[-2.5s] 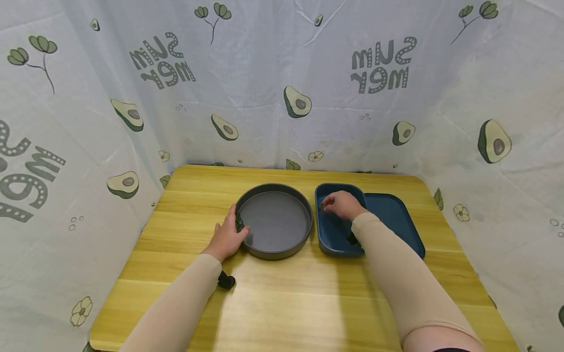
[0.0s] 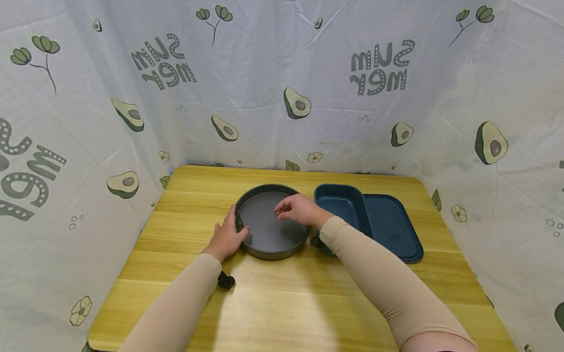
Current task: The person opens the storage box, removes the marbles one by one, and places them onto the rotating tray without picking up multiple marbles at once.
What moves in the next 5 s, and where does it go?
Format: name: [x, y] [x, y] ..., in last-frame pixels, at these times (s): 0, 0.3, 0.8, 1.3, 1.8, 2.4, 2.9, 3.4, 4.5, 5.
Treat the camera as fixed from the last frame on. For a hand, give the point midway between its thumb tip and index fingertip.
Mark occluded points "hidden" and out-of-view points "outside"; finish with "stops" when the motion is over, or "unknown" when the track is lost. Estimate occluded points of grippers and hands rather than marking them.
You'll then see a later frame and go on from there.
red glass marble: [276, 213] [276, 214] [267, 231] hidden hidden hidden hidden hidden hidden hidden
right hand: [286, 216] [286, 217] [286, 215] [312, 197] [334, 200] [331, 210] stops

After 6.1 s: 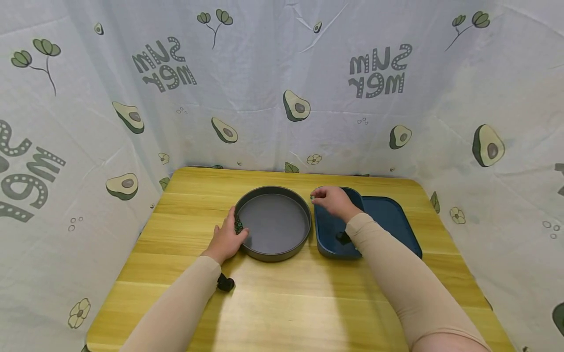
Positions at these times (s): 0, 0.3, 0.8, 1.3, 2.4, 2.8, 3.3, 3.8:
clear greenish glass marble: [312, 198] [303, 201] [287, 207] [278, 213] [260, 235] [260, 235] hidden hidden
right hand: [322, 200] [313, 202] [297, 209] [287, 215] [283, 218] [293, 214] [318, 211] [338, 211]

